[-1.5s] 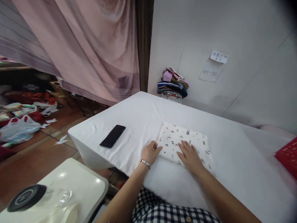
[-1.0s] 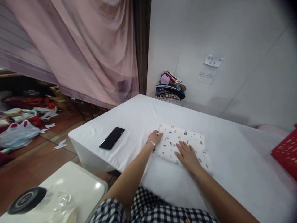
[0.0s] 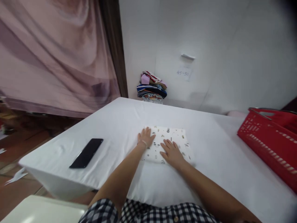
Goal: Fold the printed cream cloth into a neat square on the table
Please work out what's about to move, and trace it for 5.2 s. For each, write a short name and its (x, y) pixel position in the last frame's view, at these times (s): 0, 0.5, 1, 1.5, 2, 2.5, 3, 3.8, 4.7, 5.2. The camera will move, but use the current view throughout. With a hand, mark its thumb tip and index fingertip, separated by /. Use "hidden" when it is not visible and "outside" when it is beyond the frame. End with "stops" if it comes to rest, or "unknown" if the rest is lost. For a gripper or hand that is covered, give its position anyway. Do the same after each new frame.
left hand: (155, 134)/(151, 128) (161, 136)/(156, 130) (171, 142)/(166, 134) unknown
right hand: (162, 153)/(161, 144) (192, 145)/(190, 141) (186, 143)/(186, 146) (183, 133)/(183, 134) (183, 129)/(183, 131) (185, 130)/(184, 130) (184, 130)/(184, 130) (183, 127)/(183, 128) (188, 147)/(188, 145) (191, 153)/(189, 148)

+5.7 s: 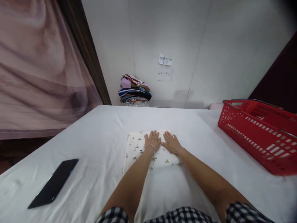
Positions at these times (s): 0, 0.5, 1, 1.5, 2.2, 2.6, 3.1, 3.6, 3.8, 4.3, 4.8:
left hand: (160, 138)/(159, 132) (146, 142)/(142, 135) (142, 150)/(136, 142) (141, 150)/(136, 143) (132, 154)/(126, 152) (127, 148)/(119, 146) (124, 153)/(118, 150) (124, 154)/(119, 150) (124, 154)/(119, 150) (121, 152)/(120, 151) (121, 152)/(120, 151)

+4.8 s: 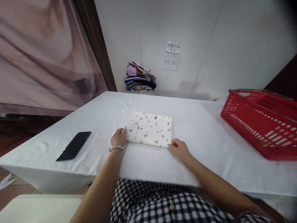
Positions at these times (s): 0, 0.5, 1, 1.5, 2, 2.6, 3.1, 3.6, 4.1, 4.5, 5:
left hand: (125, 130)/(125, 129) (125, 130)/(124, 129) (125, 130)/(124, 130) (129, 128)/(126, 125) (141, 127)/(136, 123) unknown
right hand: (170, 145)/(173, 148) (171, 144)/(175, 148) (169, 141)/(174, 145) (166, 135)/(166, 131) (155, 136)/(158, 128) (152, 127)/(153, 119) (153, 123)/(156, 118) (166, 137)/(168, 129) (170, 135)/(168, 126) (154, 140)/(154, 132) (172, 135)/(173, 127)

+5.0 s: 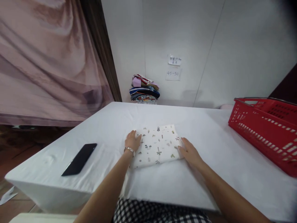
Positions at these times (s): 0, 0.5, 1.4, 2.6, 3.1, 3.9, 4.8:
printed cream cloth: (156, 145) (155, 146) (154, 145) (170, 138) (170, 141) stops
left hand: (140, 135)/(136, 132) (143, 129)/(138, 128) (141, 128)/(138, 127) (152, 141)/(150, 138) (151, 142)/(151, 140) (150, 143)/(150, 144) (151, 143)/(153, 139)
right hand: (179, 147)/(180, 138) (181, 145)/(184, 141) (179, 149)/(180, 151) (165, 144)/(163, 140) (166, 121)/(164, 119) stops

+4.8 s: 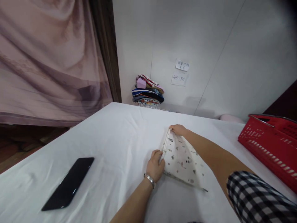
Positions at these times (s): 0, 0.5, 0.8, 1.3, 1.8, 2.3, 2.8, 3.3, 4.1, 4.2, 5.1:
left hand: (162, 161)/(164, 155) (162, 161)/(163, 162) (162, 162)/(161, 162) (161, 161)/(161, 163) (161, 160)/(161, 164) (162, 161)/(162, 163) (163, 158)/(162, 164) (161, 159)/(160, 164) (160, 158)/(160, 157) stops
right hand: (173, 130)/(170, 130) (172, 128)/(170, 127) (169, 130)/(167, 128) (167, 135)/(167, 132) (169, 142)/(166, 138) (169, 139)/(167, 141) (167, 138)/(166, 133) (165, 134)/(166, 130) (162, 141)/(164, 135) (162, 140)/(164, 135) (164, 166)/(163, 153)

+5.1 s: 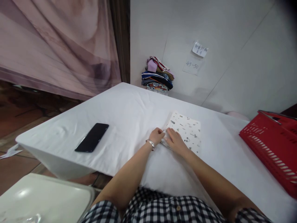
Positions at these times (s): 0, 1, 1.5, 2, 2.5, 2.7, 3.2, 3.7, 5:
printed cream cloth: (183, 133) (183, 137) (182, 135) (183, 135) (182, 135) (182, 135) (195, 147) stops
left hand: (164, 133)/(162, 133) (163, 136)/(162, 131) (162, 131)/(163, 132) (164, 136)/(163, 131) (162, 135)/(161, 127) (162, 135)/(161, 127) (183, 168)/(182, 152) (178, 153)/(177, 149) (170, 119)/(168, 120)
right hand: (165, 140)/(166, 130) (167, 141)/(165, 133) (169, 138)/(168, 132) (162, 147)/(164, 135) (197, 153)/(197, 146) (195, 152)/(198, 144) (218, 158)/(214, 150) (185, 136)/(184, 128) (174, 142)/(174, 133)

